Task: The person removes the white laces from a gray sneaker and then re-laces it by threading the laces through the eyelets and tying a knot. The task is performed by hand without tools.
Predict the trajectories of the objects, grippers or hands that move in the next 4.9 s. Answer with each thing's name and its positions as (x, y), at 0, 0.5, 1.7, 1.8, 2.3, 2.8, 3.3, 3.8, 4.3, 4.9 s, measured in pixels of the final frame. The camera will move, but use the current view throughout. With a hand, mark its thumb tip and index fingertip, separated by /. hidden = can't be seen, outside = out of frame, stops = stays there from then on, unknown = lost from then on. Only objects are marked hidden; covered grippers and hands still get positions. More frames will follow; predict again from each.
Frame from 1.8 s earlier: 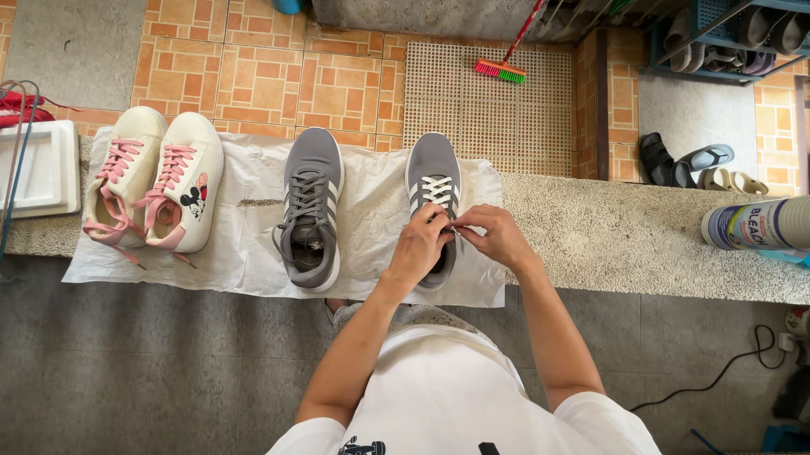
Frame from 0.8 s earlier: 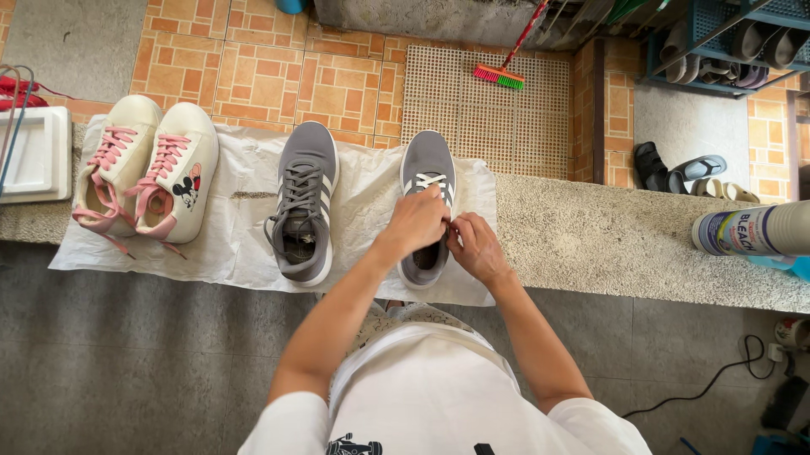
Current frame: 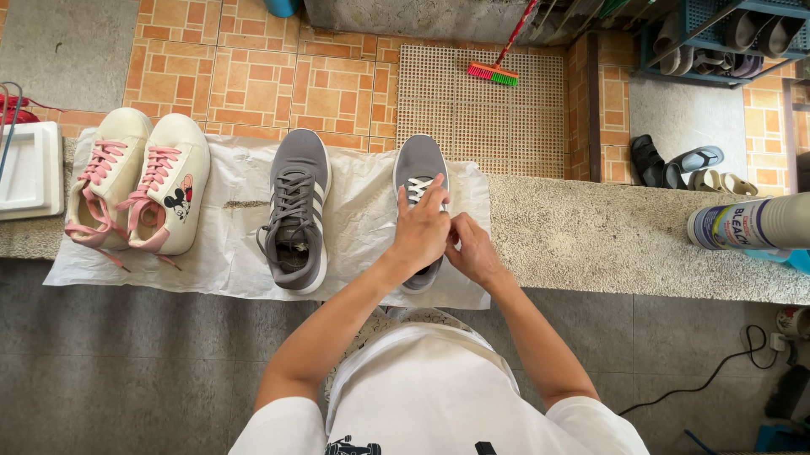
left hand: (441, 232)/(440, 233) (441, 242)/(440, 230) (440, 234)/(441, 232) (438, 231)/(439, 230) (435, 222)/(430, 224) (433, 236)/(433, 223) (439, 236)/(434, 223) (433, 231)/(427, 222) stops
right hand: (444, 241)/(450, 229) (452, 227)/(456, 236) (443, 238)/(446, 224) (443, 237)/(445, 222) (440, 232)/(444, 223) (442, 245)/(441, 232) (438, 237)/(441, 226) (437, 235)/(442, 231) (446, 240)/(447, 235) (444, 242)/(443, 241)

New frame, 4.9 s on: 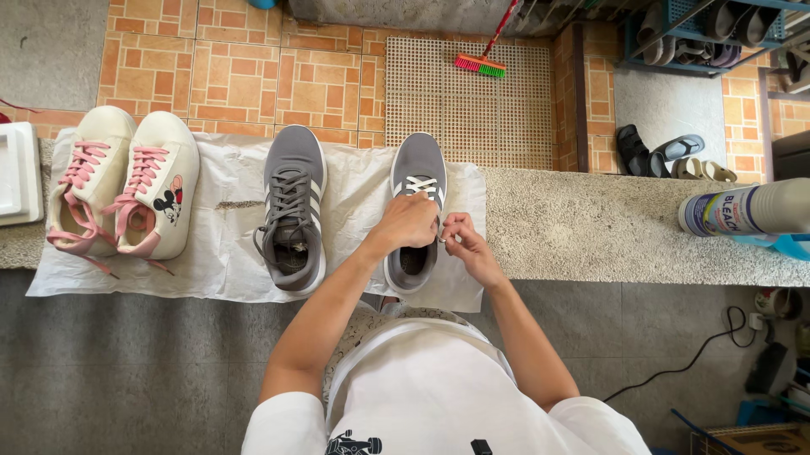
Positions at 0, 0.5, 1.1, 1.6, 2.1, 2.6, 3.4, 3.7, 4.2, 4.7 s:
left hand: (429, 228)/(426, 223) (431, 229)/(427, 222) (423, 201)/(430, 200) (425, 226)/(433, 223) (418, 213)/(418, 207) (391, 227)/(398, 217) (390, 235)/(392, 225) (387, 232)/(391, 222) (391, 230)/(390, 216) (382, 229)/(387, 216)
right hand: (444, 240)/(442, 239) (444, 241)/(442, 243) (446, 226)/(447, 216) (430, 244)/(452, 223) (431, 243)/(449, 225) (428, 244)/(444, 222) (406, 220)/(403, 214) (406, 220)/(403, 213) (406, 219)/(403, 211) (396, 239)/(397, 229)

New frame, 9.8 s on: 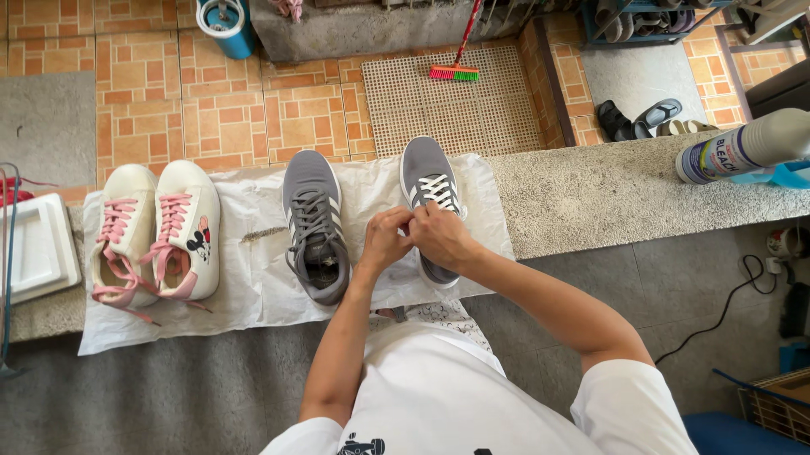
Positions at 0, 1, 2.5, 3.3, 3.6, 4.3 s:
left hand: (416, 230)/(414, 222) (418, 227)/(415, 219) (416, 224)/(414, 218) (393, 212)/(373, 196) (446, 234)/(433, 196) (438, 228)/(425, 216)
right hand: (422, 232)/(422, 226) (425, 233)/(424, 225) (437, 233)/(439, 231) (449, 226)/(450, 216) (448, 232)/(442, 222) (451, 221)/(438, 208)

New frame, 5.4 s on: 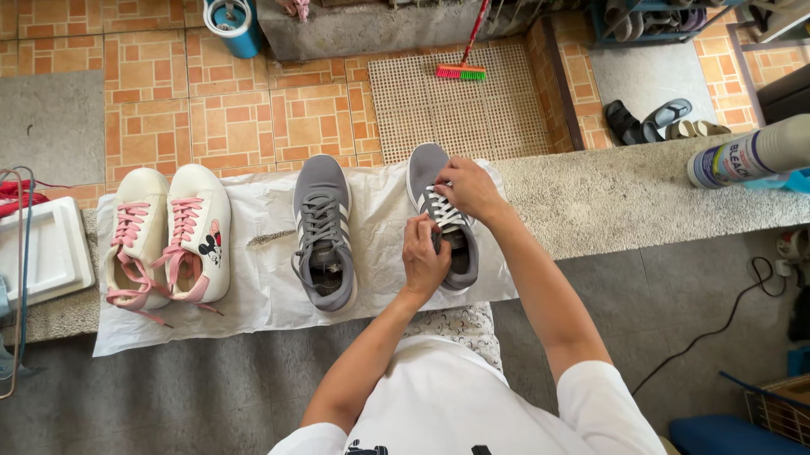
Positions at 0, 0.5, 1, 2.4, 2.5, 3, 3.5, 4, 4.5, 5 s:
right hand: (437, 189)/(441, 186) (440, 188)/(438, 189) (436, 187)/(436, 186) (446, 237)/(446, 236) (445, 233)/(443, 232) (451, 230)/(456, 226) (443, 241)/(443, 230) (458, 245)/(462, 235) (458, 245)/(465, 240) (469, 236)/(458, 226)

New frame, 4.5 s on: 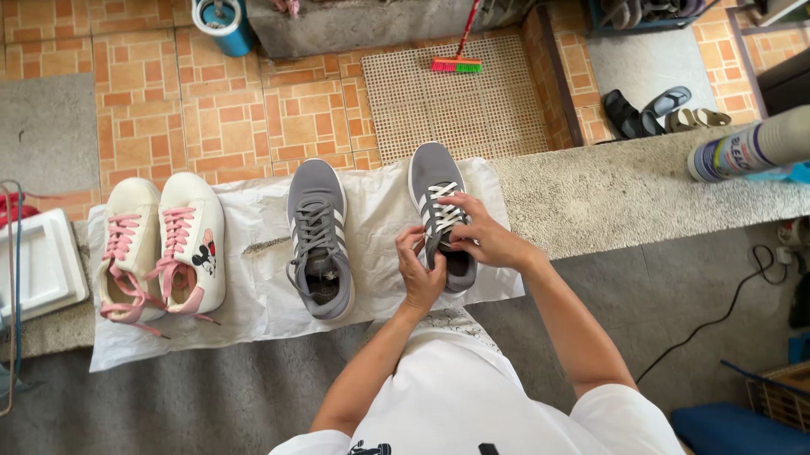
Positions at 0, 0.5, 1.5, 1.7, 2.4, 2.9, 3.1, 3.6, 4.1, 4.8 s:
left hand: (436, 251)/(420, 233) (434, 252)/(433, 237) (441, 246)/(440, 240) (448, 251)/(449, 246) (464, 233)/(464, 235) (471, 233)/(466, 238) (470, 235)/(467, 231) (467, 237)/(462, 237) stops
right hand: (452, 250)/(460, 246) (463, 240)/(453, 230) (465, 256)/(468, 251) (478, 298)/(466, 292) (475, 242)/(472, 231) stops

